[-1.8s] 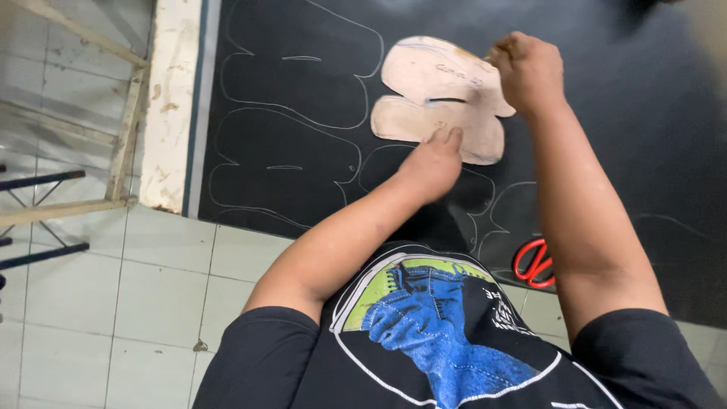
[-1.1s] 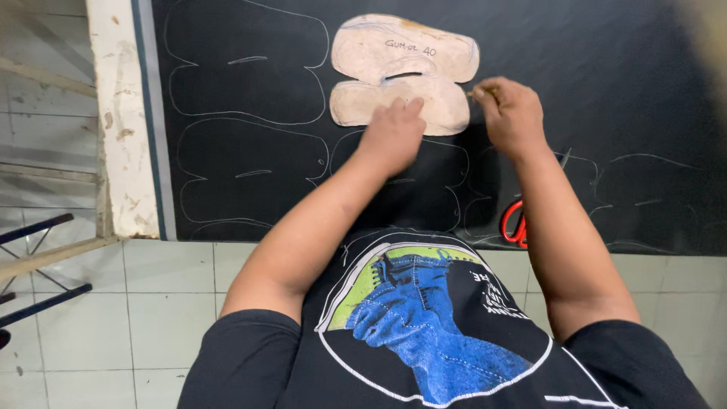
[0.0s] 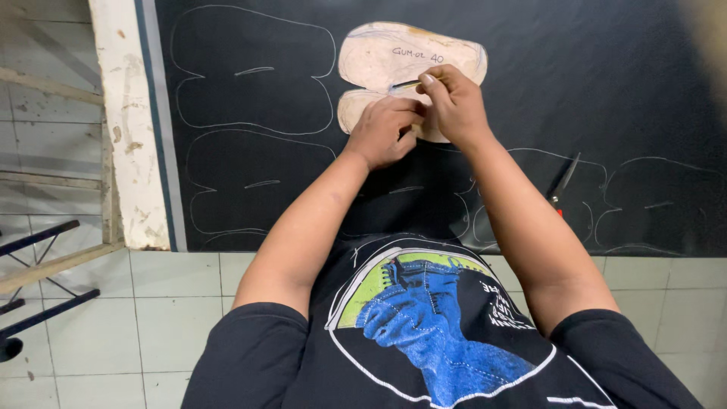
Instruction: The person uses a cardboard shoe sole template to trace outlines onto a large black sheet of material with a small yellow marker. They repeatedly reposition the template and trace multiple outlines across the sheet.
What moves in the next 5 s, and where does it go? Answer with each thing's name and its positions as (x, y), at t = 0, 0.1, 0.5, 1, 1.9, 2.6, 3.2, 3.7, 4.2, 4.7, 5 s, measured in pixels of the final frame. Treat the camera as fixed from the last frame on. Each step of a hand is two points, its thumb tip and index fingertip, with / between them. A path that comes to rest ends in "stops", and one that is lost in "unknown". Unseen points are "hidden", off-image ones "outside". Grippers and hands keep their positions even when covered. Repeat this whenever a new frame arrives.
cardboard shoe sole template: (411, 83) (411, 83) (411, 83) (411, 83) (415, 85) (512, 86) (550, 92) stops
red-handled scissors: (557, 198) (557, 198) (557, 198) (557, 198) (396, 173) (343, 157) stops
small yellow marker: (415, 82) (410, 82) (438, 68) (523, 109) (473, 123) (572, 110) (603, 120) (601, 125) stops
left hand: (413, 133)/(420, 124) (413, 132)/(419, 125) (413, 135)/(419, 129) (406, 136)/(409, 120) (371, 164)/(367, 151) (333, 161)/(320, 152) (468, 137)/(461, 112) (469, 136)/(461, 115) (471, 136)/(465, 117) stops
right hand: (428, 78)/(424, 79) (419, 76)/(416, 77) (432, 64)/(436, 66) (519, 115)/(520, 113) (448, 138)/(473, 117) (556, 117)/(570, 109) (579, 130)/(591, 113) (574, 140)/(588, 114) stops

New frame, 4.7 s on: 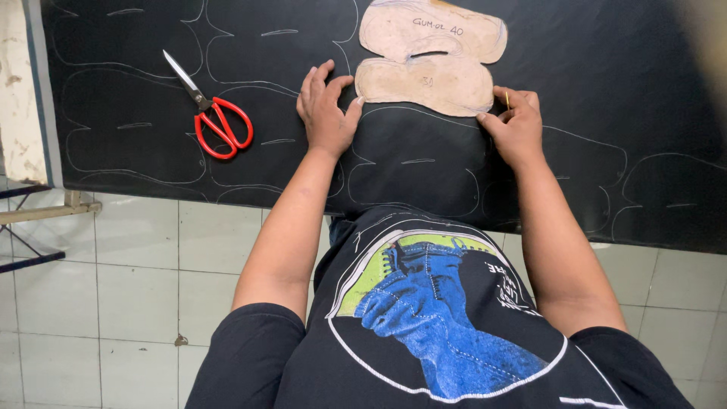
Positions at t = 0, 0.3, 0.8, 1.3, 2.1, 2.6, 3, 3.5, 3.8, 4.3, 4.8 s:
small yellow marker: (508, 102) (505, 102) (478, 66) (416, 99) (400, 49) outside (384, 2) outside (539, 21) (503, 65) (471, 115)
left hand: (362, 102)/(352, 82) (361, 102)/(353, 84) (443, 118)/(438, 96) (451, 138)/(454, 120) (446, 133)/(449, 120) (446, 128)/(447, 118) (447, 126)/(447, 118) (444, 129)/(450, 112) (438, 134)/(449, 110) (436, 130)/(447, 109) (442, 82)/(449, 93)
right hand: (481, 116)/(495, 89) (481, 116)/(494, 91) (470, 71)/(474, 72) (410, 91)/(414, 90) (397, 45)/(400, 46) outside outside outside (535, 17)/(539, 18) (506, 66)/(507, 65) (468, 116)/(470, 112)

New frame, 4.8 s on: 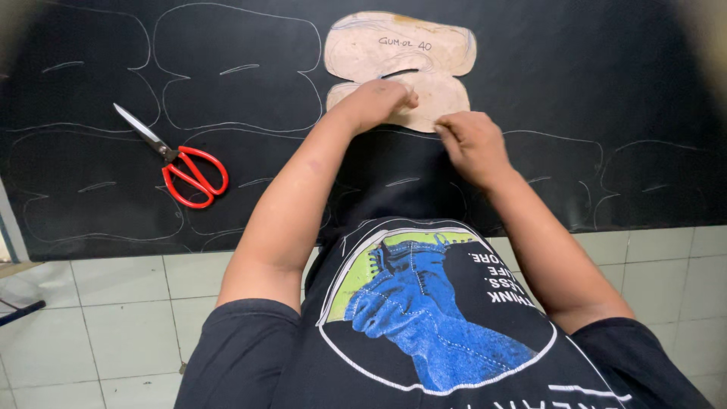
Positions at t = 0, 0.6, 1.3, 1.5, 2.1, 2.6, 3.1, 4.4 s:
cardboard shoe sole template: (399, 73) (399, 73) (399, 73) (399, 73) (396, 76) (569, 81) (558, 87) (536, 86)
small yellow marker: (440, 127) (452, 81) (425, 59) (395, 77) (468, 106) hidden hidden (590, 123)
left hand: (408, 94)/(415, 103) (406, 126)/(411, 118) (404, 137)/(409, 123) (405, 140)/(411, 120) (401, 139)/(403, 110) (397, 130)/(391, 82) (391, 132)/(386, 85) (461, 135)/(455, 109)
right hand: (437, 129)/(439, 125) (441, 79)/(438, 77) (419, 60)/(421, 59) (409, 74)/(408, 75) (446, 117)/(463, 113) (595, 130)/(616, 127) (580, 139)/(602, 131) (579, 127)/(586, 114)

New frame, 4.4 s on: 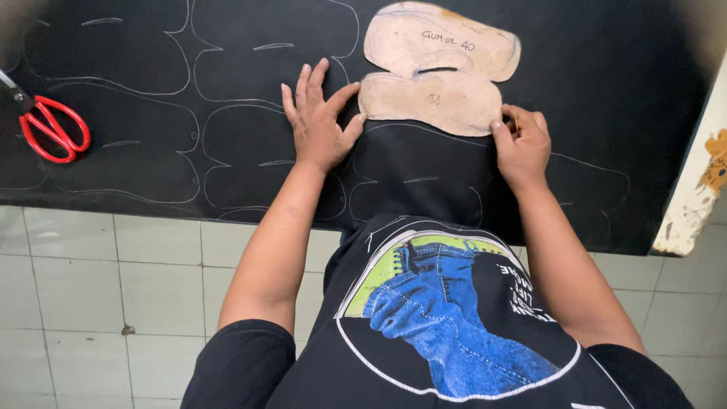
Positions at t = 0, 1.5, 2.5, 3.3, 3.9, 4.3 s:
cardboard shoe sole template: (437, 70) (437, 70) (453, 72) stops
small yellow marker: (507, 120) (511, 121) (374, 84) outside (549, 75) (531, 100)
left hand: (364, 118)/(357, 89) (398, 129)/(411, 111) (454, 155)/(455, 128) (455, 162)/(465, 120) (445, 166)/(459, 123) (443, 164)/(459, 123)
right hand: (495, 123)/(504, 110) (486, 137)/(504, 106) (373, 79)/(376, 74) outside (545, 70)/(548, 69) (532, 99)/(530, 99)

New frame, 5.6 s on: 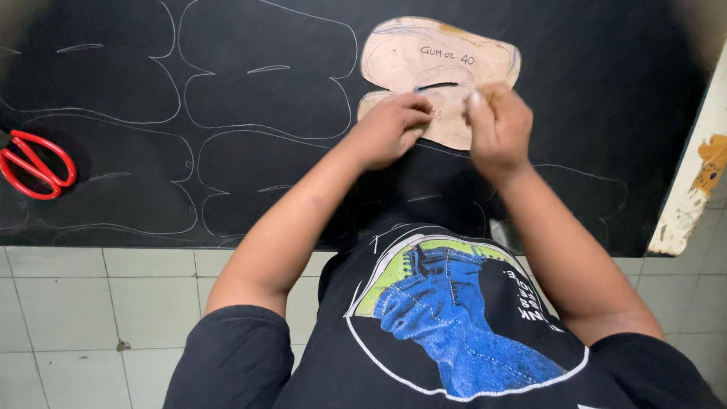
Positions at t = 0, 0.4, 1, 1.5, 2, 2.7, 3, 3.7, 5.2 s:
cardboard shoe sole template: (437, 84) (437, 84) (437, 84) (434, 87) (580, 96) (573, 105) (572, 102) (575, 105) (598, 109)
small yellow marker: (482, 100) (436, 85) (436, 83) (493, 129) (631, 140) (617, 140) (612, 142) (612, 145) (517, 129)
left hand: (420, 129)/(429, 118) (410, 144)/(429, 121) (413, 143)/(425, 119) (412, 138)/(418, 111) (397, 113)/(396, 81) (481, 138)/(478, 115) (480, 137)/(481, 115) (483, 139)/(484, 118) (541, 157)/(546, 138)
right hand: (468, 100)/(462, 103) (446, 84)/(440, 83) (452, 87)/(451, 87) (474, 132)/(484, 126) (604, 141)/(613, 136) (593, 151)/(607, 129) (591, 151)/(606, 128) (594, 153)/(607, 131) (519, 127)/(518, 122)

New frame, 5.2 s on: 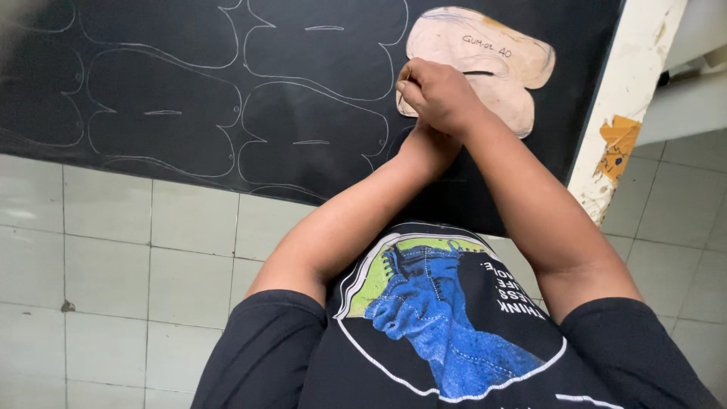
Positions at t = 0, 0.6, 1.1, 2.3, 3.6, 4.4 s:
small yellow marker: (402, 87) (446, 69) (465, 2) (536, 137) (483, 72) (468, 70)
left hand: (454, 137)/(462, 120) (468, 133)/(467, 118) (462, 132)/(469, 124) (448, 118)/(458, 117) (434, 112)/(458, 98) (430, 110)/(450, 98)
right hand: (401, 84)/(405, 82) (447, 57)/(450, 57) outside (534, 137)/(534, 136) (488, 67)/(484, 70) (484, 64)/(480, 68)

